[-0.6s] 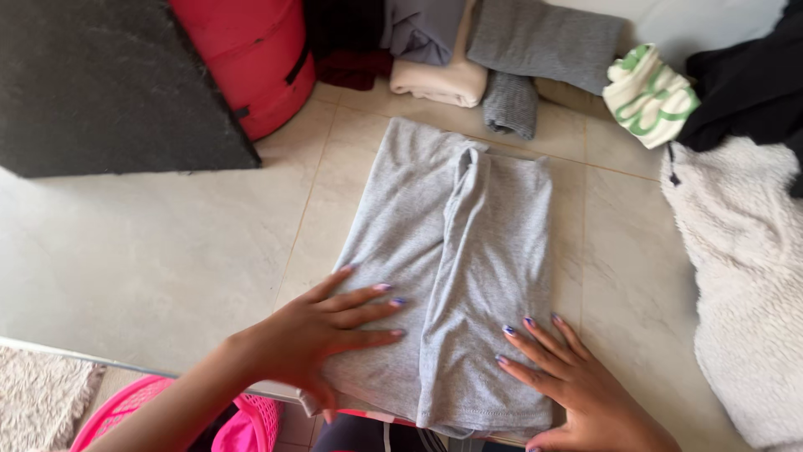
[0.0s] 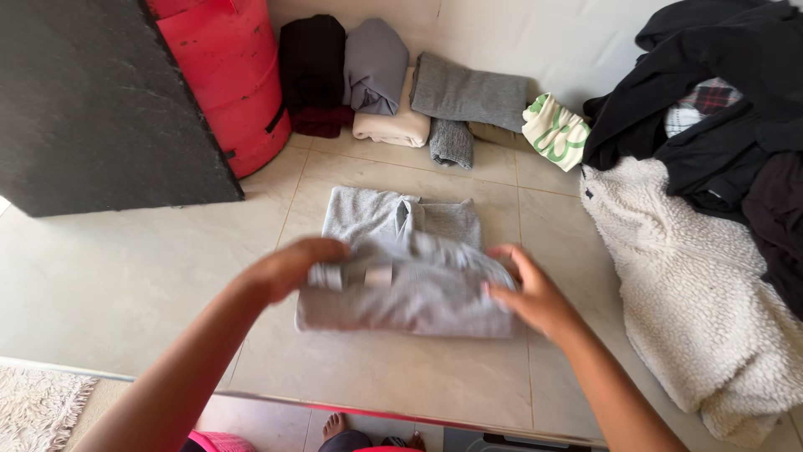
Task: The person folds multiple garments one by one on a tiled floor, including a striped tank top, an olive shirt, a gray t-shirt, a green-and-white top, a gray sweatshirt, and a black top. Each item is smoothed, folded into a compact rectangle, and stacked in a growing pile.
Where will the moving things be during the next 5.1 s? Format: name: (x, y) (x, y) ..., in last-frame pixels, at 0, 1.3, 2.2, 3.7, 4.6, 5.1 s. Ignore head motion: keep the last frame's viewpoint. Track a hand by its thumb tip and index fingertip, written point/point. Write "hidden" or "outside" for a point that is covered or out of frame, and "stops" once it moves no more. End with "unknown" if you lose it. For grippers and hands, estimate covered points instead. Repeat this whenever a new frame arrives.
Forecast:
light gray t-shirt: (404, 270) (404, 260) (490, 50) (487, 89) stops
black top with smocked waist: hidden hidden hidden (468, 269) (512, 70) (422, 286)
left hand: (338, 249)/(352, 258) (386, 284)/(369, 230) (434, 67)/(457, 36) (480, 220)/(493, 207) outside (390, 303)/(370, 252)
right hand: (480, 294)/(487, 254) (413, 294)/(431, 241) (550, 94)/(534, 72) (547, 267)/(609, 163) (687, 51)/(734, 8) (469, 309)/(472, 270)

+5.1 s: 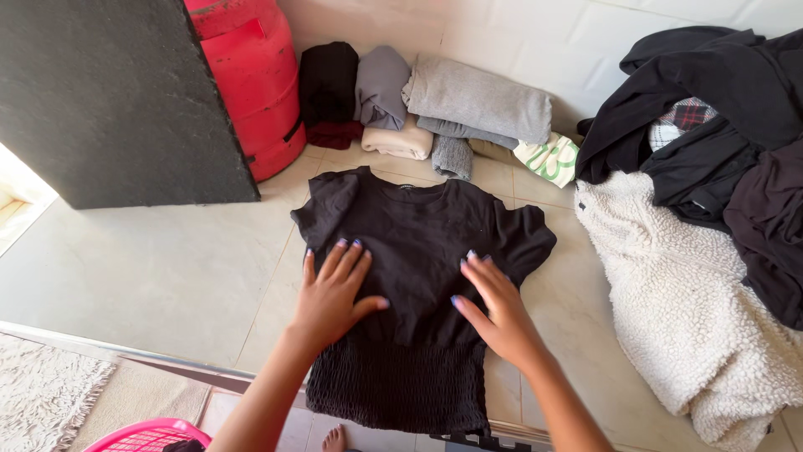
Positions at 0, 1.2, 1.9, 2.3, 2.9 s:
black top with smocked waist: (414, 286) (418, 305) (411, 304) (414, 264) (406, 264)
left hand: (383, 302)/(366, 253) (386, 241)/(380, 212) (321, 412)/(347, 386) (355, 280)/(340, 263) (300, 279)/(254, 266)
right hand: (458, 310)/(461, 273) (445, 263)/(454, 236) (507, 425)/(482, 386) (493, 299)/(501, 286) (448, 328)/(453, 287)

